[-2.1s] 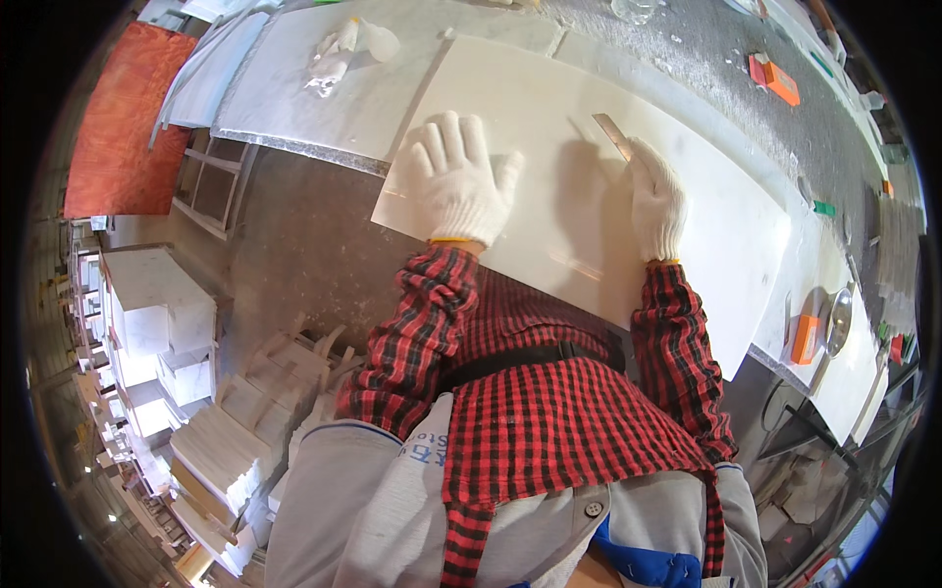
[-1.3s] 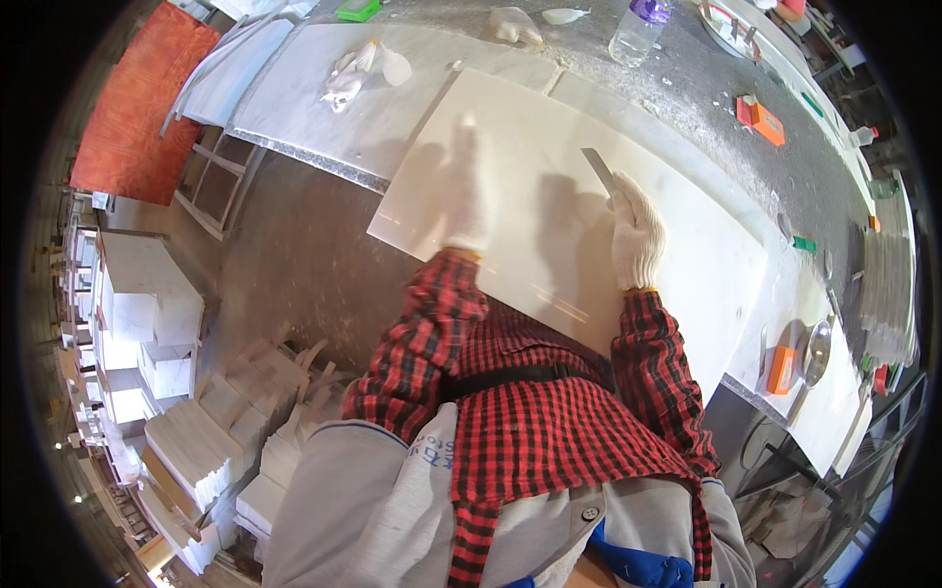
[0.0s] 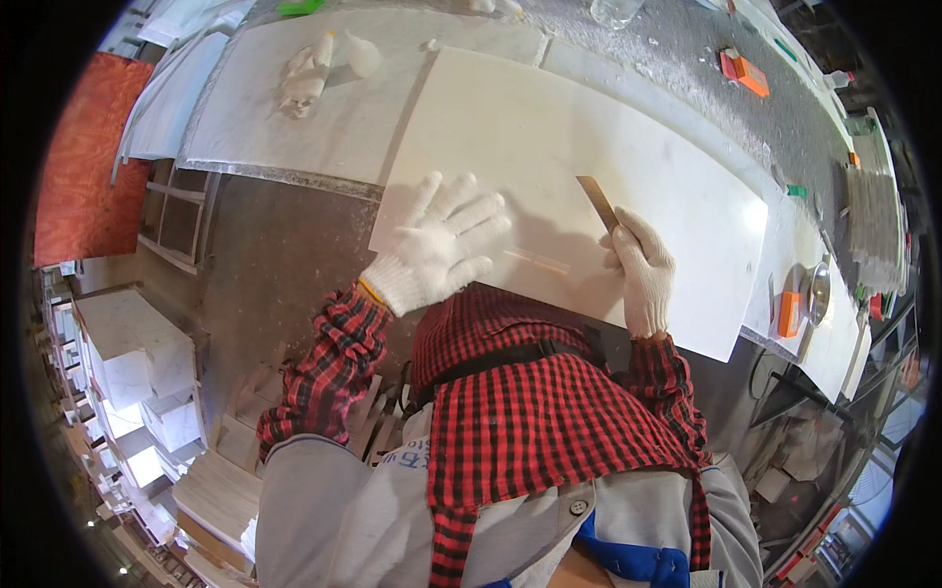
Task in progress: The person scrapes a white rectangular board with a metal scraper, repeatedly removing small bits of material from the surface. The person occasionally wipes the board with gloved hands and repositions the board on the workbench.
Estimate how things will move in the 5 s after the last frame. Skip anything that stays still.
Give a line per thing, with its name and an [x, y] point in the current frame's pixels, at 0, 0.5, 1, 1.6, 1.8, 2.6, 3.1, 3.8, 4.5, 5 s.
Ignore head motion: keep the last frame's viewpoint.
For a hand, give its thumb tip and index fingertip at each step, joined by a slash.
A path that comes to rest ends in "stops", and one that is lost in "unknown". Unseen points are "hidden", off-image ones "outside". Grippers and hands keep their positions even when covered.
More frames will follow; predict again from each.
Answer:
metal scraper blade: [601, 204] [592, 205] [584, 213] [607, 289] [610, 319] [548, 262] [449, 263] [576, 262] [514, 166] [486, 195]
left hand: [485, 263]/[503, 220] [477, 252]/[497, 208] [454, 190]/[466, 145] [508, 259]/[554, 225] [497, 188]/[536, 149] [470, 159]/[480, 112] [447, 240]/[446, 237] [468, 160]/[497, 131] [411, 178]/[423, 151] [411, 178]/[423, 152]
right hand: [620, 229]/[616, 212] [613, 233]/[609, 214] [606, 238]/[602, 217] [608, 322]/[617, 304] [609, 352]/[619, 336] [544, 293]/[560, 269] [445, 276]/[451, 252] [570, 289]/[572, 282] [518, 190]/[523, 156] [499, 223]/[498, 185]

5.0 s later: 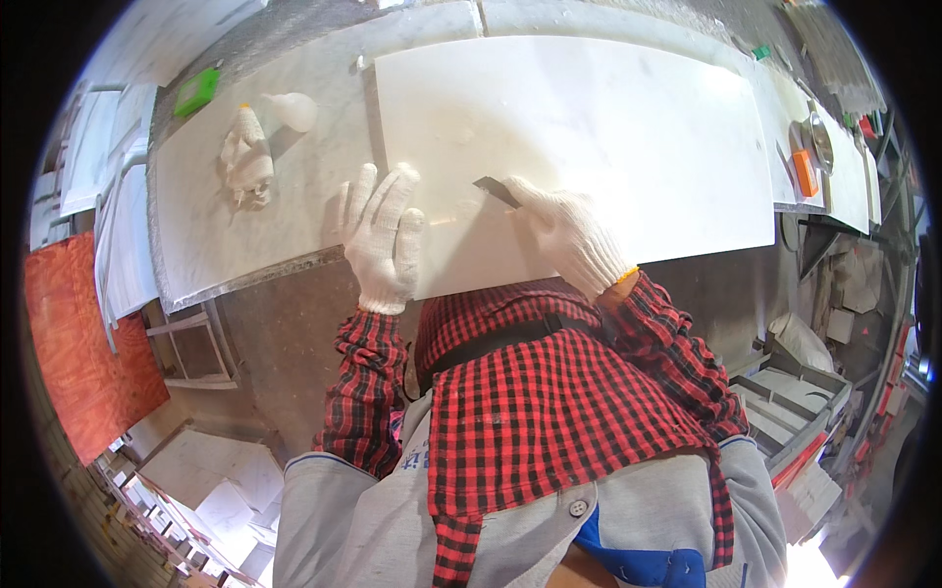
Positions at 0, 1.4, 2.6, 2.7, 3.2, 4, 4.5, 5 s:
metal scraper blade: [499, 191] [502, 175] [537, 188] [535, 182] [496, 162] [516, 141] [510, 185] [466, 175]
left hand: [414, 210]/[412, 177] [389, 204]/[364, 167] [464, 226]/[472, 186] [450, 233]/[461, 199] [415, 234]/[408, 195] [418, 228]/[413, 194] [396, 235]/[384, 206] [394, 244]/[374, 224]
right hand: [526, 213]/[504, 175] [525, 201]/[498, 159] [558, 214]/[546, 182] [554, 206]/[541, 174] [523, 190]/[498, 157] [534, 161]/[517, 131] [537, 199]/[514, 176] [500, 179]/[472, 167]

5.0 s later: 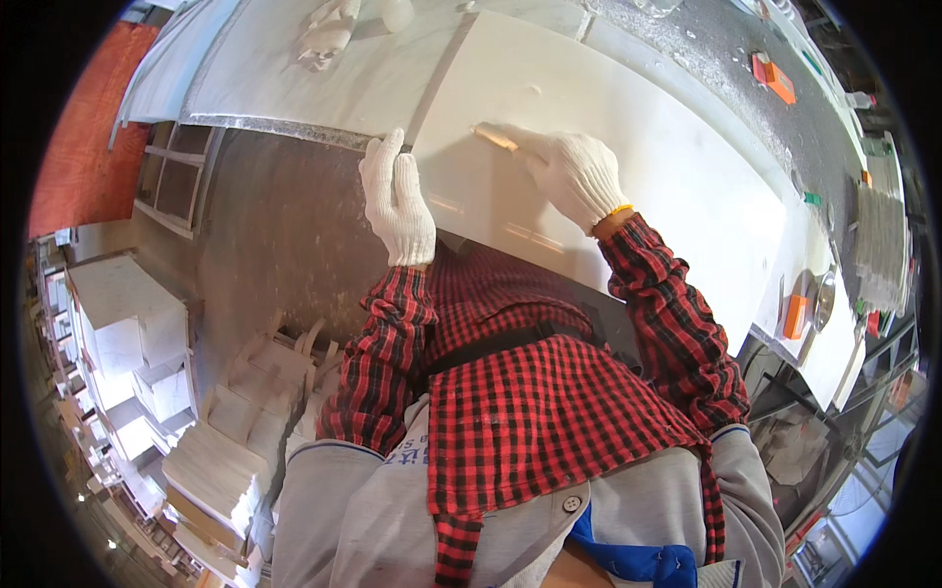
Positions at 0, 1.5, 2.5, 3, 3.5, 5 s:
metal scraper blade: [497, 138] [478, 150] [491, 161] [493, 162] [495, 166] [487, 174]
left hand: [403, 162]/[398, 136] [441, 218]/[456, 157] [449, 219]/[473, 161] [449, 205]/[475, 155] [442, 213]/[483, 158] [451, 210]/[464, 165]
right hand: [524, 156]/[506, 136] [516, 146]/[481, 139] [519, 182]/[490, 152] [515, 187]/[491, 152] [515, 208]/[498, 156] [523, 171]/[503, 166]

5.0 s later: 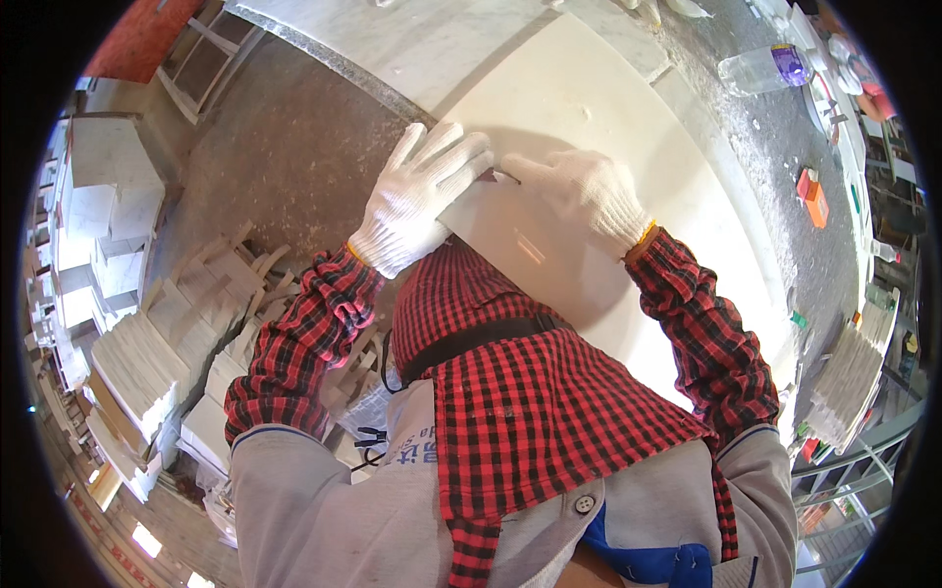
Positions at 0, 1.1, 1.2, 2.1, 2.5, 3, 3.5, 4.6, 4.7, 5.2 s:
metal scraper blade: [502, 175] [502, 179] [503, 181] [656, 311] [607, 332] [456, 245] [527, 237] [428, 247] [427, 253] [419, 267]
left hand: [452, 195]/[483, 156] [442, 191]/[482, 158] [441, 192]/[484, 158] [421, 238]/[423, 133] [476, 294]/[525, 273] [441, 130]/[466, 116] [470, 130]/[499, 116] [465, 136]/[510, 112] [471, 154]/[520, 143] [422, 175]/[432, 190]
right hand: [539, 186]/[521, 173] [532, 203]/[521, 178] [527, 207]/[519, 178] [645, 335]/[658, 315] [589, 353]/[608, 337] [435, 277]/[470, 254] [496, 262]/[528, 251] [407, 280]/[438, 263] [404, 286]/[436, 270] [397, 300]/[428, 287]

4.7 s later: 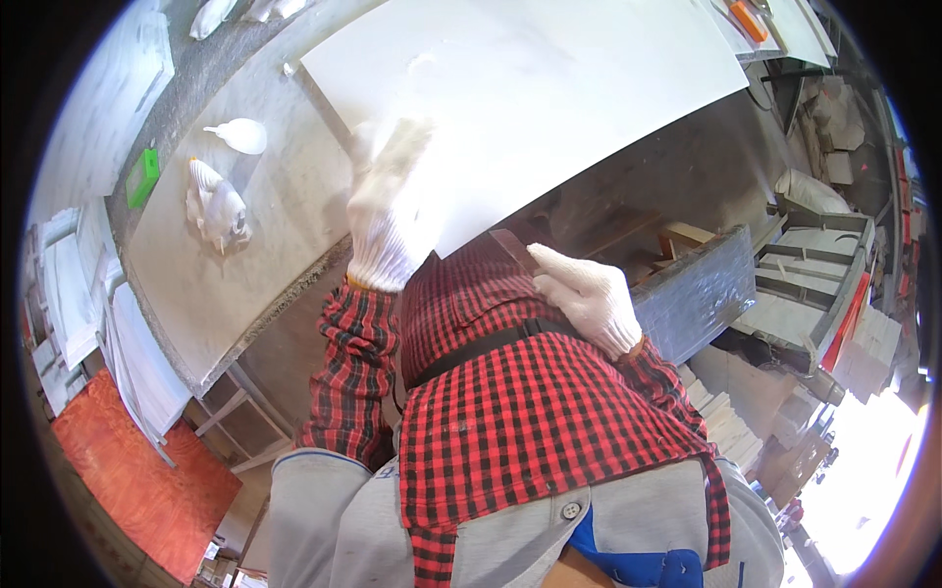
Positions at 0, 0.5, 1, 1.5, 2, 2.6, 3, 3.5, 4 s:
metal scraper blade: [515, 251] [526, 263] [516, 254] [538, 245] [520, 238] [502, 144] [475, 125] [474, 111] [426, 164]
left hand: [432, 180]/[433, 131] [440, 234]/[457, 228] [469, 233]/[479, 188] [466, 209]/[480, 169] [408, 216]/[416, 189] [366, 181]/[359, 142] [372, 179]/[366, 147] stops
right hand: [539, 284]/[534, 248] [550, 296]/[547, 261] [542, 285]/[539, 250] [554, 282]/[554, 247] [544, 271]/[542, 237] [522, 183]/[519, 142] [497, 166]/[499, 133] [492, 153]/[488, 121] [453, 206]/[444, 163]

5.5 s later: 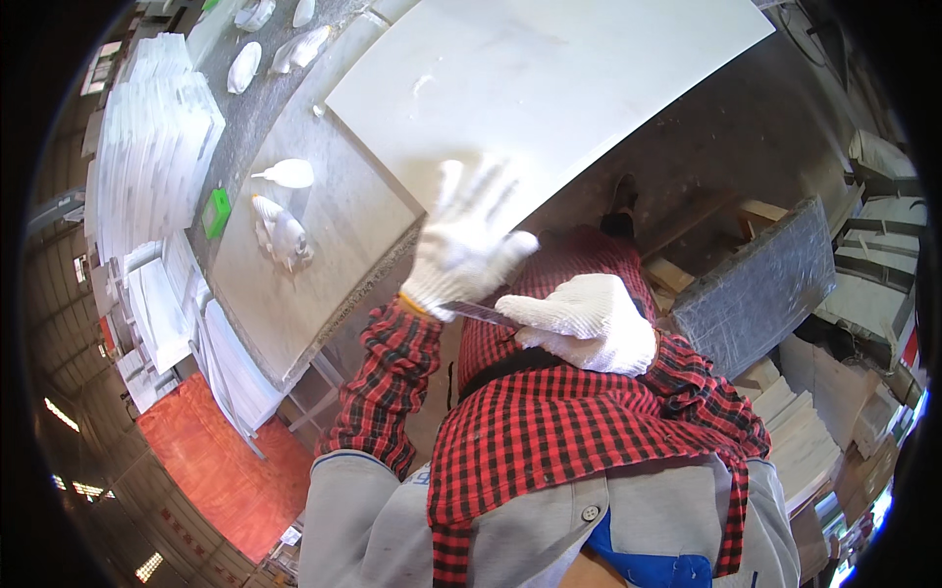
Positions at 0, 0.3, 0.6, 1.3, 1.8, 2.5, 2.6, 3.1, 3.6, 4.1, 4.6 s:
metal scraper blade: [481, 313] [493, 302] [472, 310] [486, 272] [508, 249] [566, 183] [615, 115] outside outside hidden outside
white rectangular board: [523, 76] [523, 76] [523, 76] [523, 76] [523, 76] [523, 76] [564, 48] [572, 47] [571, 46] [570, 46] [556, 54]
left hand: [518, 234]/[502, 192] [430, 195]/[410, 159] [505, 203]/[500, 160] [384, 206]/[365, 170] [497, 247]/[488, 219] [471, 233]/[462, 207] [440, 225]/[422, 202] [430, 204]/[404, 194] [424, 215]/[402, 209] [422, 222]/[405, 215] [440, 203]/[422, 186]
right hand: [529, 339]/[504, 305] [528, 341]/[513, 299] [521, 340]/[499, 302] [528, 310]/[507, 266] [548, 277]/[523, 240] [606, 194]/[600, 185] [659, 136]/[649, 118] outside outside unknown

